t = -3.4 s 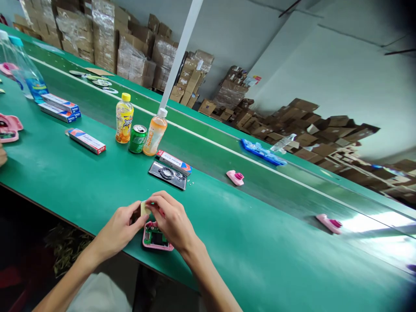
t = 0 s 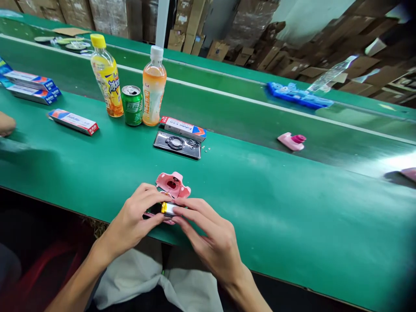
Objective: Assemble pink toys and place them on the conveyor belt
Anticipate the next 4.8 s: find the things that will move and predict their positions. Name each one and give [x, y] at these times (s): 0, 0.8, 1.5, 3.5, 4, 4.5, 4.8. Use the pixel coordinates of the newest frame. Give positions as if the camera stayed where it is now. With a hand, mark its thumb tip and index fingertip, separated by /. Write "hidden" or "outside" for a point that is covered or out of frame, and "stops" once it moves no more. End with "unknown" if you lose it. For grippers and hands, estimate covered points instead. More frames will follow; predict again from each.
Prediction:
pink toy camera: [172, 196] [170, 196] [170, 197] [160, 199] [162, 181] [161, 182] [164, 178]
left hand: [167, 212]/[177, 198] [170, 221]/[177, 192] [155, 202]/[163, 199] [136, 207]/[138, 177] [137, 192]/[150, 178] [139, 186]/[150, 179] [152, 177]/[157, 176]
right hand: [178, 215]/[170, 210] [180, 215]/[171, 213] [173, 212]/[161, 212] [174, 211]/[152, 203] [167, 212]/[168, 199] [172, 206]/[165, 193] [174, 200]/[165, 192]

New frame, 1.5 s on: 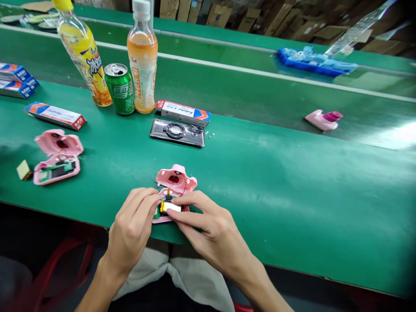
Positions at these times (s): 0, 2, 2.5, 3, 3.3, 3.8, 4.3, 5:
pink toy camera: [173, 192] [161, 198] [162, 178] [161, 178] [164, 174] [163, 183] [173, 184] [236, 123]
left hand: [155, 203]/[165, 199] [131, 217]/[131, 178] [128, 201]/[145, 179] [133, 190]/[147, 178] [147, 178]/[155, 175] [138, 182]/[142, 174] [155, 189]/[157, 171] [73, 210]/[66, 192]
right hand: [177, 214]/[163, 215] [176, 226]/[146, 217] [167, 222]/[169, 202] [174, 211]/[165, 195] [176, 203]/[166, 192] [191, 232]/[177, 204] [175, 220]/[177, 203] [244, 133]/[243, 125]

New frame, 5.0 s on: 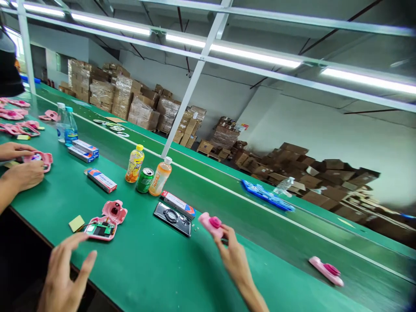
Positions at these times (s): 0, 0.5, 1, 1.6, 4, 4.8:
pink toy camera: [212, 225] [244, 248] stops
pink toy camera: [106, 222] [109, 222] [180, 286] [182, 283] [182, 283] [165, 285]
yellow-backed foam pad: [77, 224] hidden hidden [141, 263] [151, 251] hidden
left hand: [98, 251]/[91, 236] [108, 219]/[105, 215] [171, 270]/[168, 267] [159, 269]/[153, 264] [162, 253]/[157, 231] [164, 270]/[163, 240]
right hand: [213, 234]/[215, 228] [215, 236]/[218, 225] [192, 278]/[187, 263] [153, 264]/[151, 256] outside/[227, 305] [161, 286]/[158, 275]

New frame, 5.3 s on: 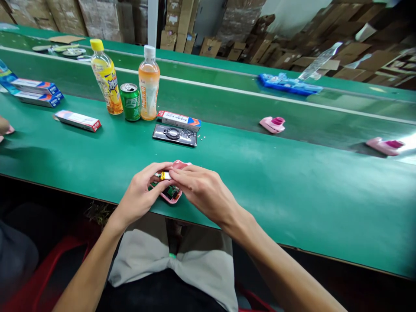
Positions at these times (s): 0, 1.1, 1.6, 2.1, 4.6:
pink toy camera: [170, 185] [177, 183] [180, 183] [180, 183] [146, 129]
small silver battery: [164, 176] [170, 194] [169, 193] [176, 196] hidden
left hand: [173, 180]/[175, 167] [163, 184]/[168, 186] [165, 186]/[169, 188] [165, 201]/[172, 192] [150, 141]/[152, 128]
right hand: [175, 180]/[168, 182] [179, 200]/[172, 195] [182, 203]/[172, 195] [177, 209]/[169, 193] [158, 148]/[150, 146]

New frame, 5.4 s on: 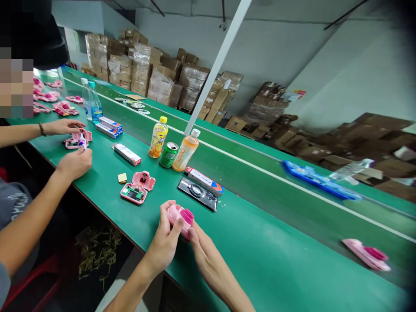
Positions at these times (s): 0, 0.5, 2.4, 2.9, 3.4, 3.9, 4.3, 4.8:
pink toy camera: [180, 219] [186, 225] [301, 219] stops
yellow-backed foam pad: [122, 178] [122, 178] [151, 200] [148, 204] [147, 201] [147, 197] [149, 195] hidden
left hand: [180, 214]/[175, 203] [183, 222]/[179, 208] [150, 202]/[152, 193] [159, 206]/[158, 202] [155, 202]/[156, 200] [152, 201]/[156, 193] [155, 197]/[155, 195] unknown
right hand: [186, 225]/[175, 212] [190, 223]/[183, 220] unknown

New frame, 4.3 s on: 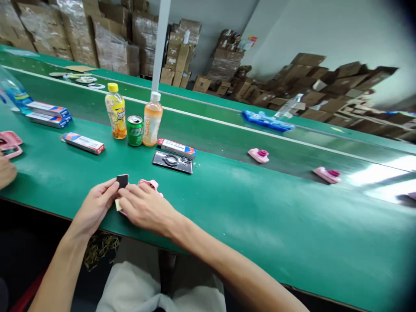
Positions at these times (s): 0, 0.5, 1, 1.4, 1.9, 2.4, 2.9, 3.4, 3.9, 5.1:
pink toy camera: [148, 188] [148, 188] [148, 188] [145, 204] [147, 206] [149, 208] [148, 208] [147, 206] [147, 210] [123, 177]
small silver battery: hidden hidden [139, 200] [147, 217] [148, 216] [143, 215] [144, 216] [148, 215] [148, 218] hidden
right hand: [120, 205]/[125, 206] outside [253, 297]/[248, 272] [153, 223]/[148, 222] [157, 222]/[148, 219] [153, 219]/[142, 217] [157, 226]/[143, 220] [160, 216]/[157, 210] [126, 199]/[146, 195] [110, 168]/[106, 168]

